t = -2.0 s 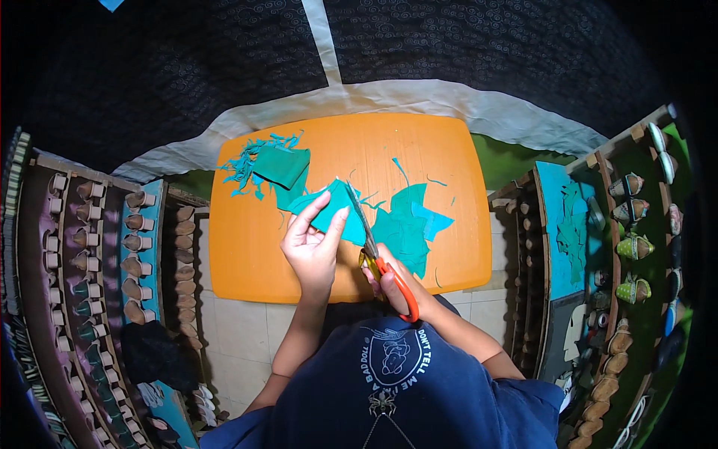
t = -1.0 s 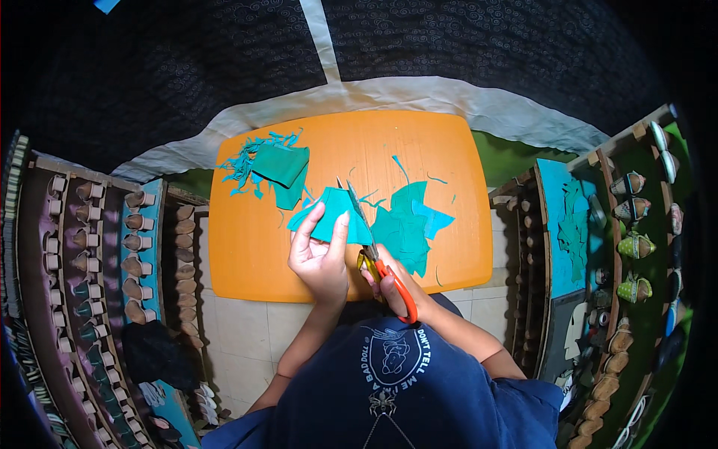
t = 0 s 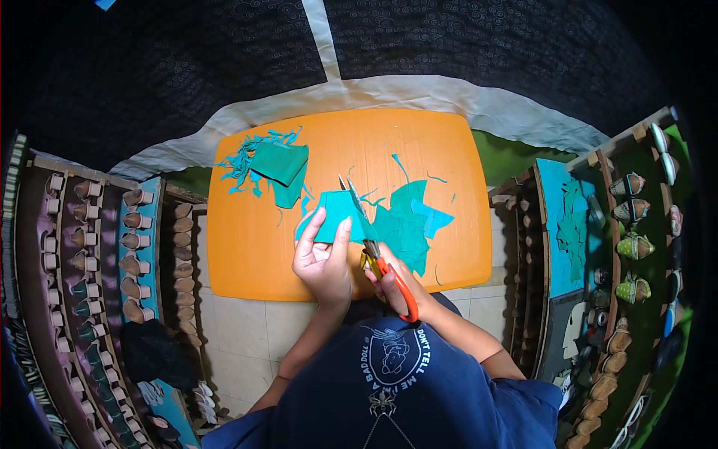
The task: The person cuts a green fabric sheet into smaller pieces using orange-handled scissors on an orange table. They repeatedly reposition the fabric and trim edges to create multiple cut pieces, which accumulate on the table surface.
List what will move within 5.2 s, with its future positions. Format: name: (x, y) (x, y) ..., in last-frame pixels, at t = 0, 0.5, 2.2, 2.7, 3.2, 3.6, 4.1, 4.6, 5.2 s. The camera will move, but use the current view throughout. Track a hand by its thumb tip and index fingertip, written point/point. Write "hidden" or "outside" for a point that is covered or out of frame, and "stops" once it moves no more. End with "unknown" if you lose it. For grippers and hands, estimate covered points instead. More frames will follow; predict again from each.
orange-handled scissors: (374, 251) (373, 252) (379, 244) (384, 238) (388, 239) (386, 242) (386, 243) (385, 246) (382, 248)
green fabric piece: (340, 218) (341, 220) (352, 224) (354, 222) (337, 223) (338, 226) (339, 226) (333, 209) (329, 203)
left hand: (344, 226)/(318, 209) (347, 229)/(323, 213) (353, 232)/(329, 213) (354, 229)/(333, 210) (339, 225)/(341, 213) (343, 231)/(345, 218) (345, 229)/(347, 215) (340, 221)/(338, 206) (331, 218)/(300, 198)
right hand: (391, 278)/(365, 258) (391, 278)/(364, 257) (388, 264)/(374, 254) (397, 256)/(378, 252) (401, 255)/(389, 254) (399, 262)/(386, 259) (392, 263)/(384, 256) (389, 265)/(385, 260) (388, 268)/(385, 259)

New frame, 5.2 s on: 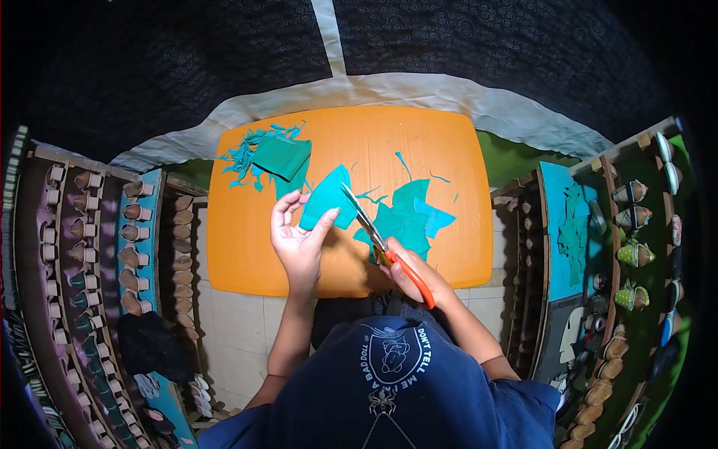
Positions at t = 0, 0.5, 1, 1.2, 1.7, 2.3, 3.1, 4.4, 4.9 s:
green fabric piece: (331, 200) (333, 202) (333, 198) (332, 197) (339, 197) (343, 199) (347, 208) (351, 213) (353, 213)
left hand: (333, 214)/(302, 193) (344, 229)/(327, 216) (349, 220)/(326, 198) (348, 221)/(324, 197) (350, 221)/(329, 195) (354, 224)/(336, 199) (348, 221)/(341, 201) (356, 225)/(346, 212) (358, 227)/(346, 213)
right hand: (389, 267)/(386, 258) (376, 269)/(383, 260) (384, 270)/(381, 260) (380, 270)/(386, 262) (389, 269)/(377, 256) (395, 269)/(370, 245) (396, 271)/(374, 254) (400, 278)/(373, 264) (399, 279)/(373, 262)

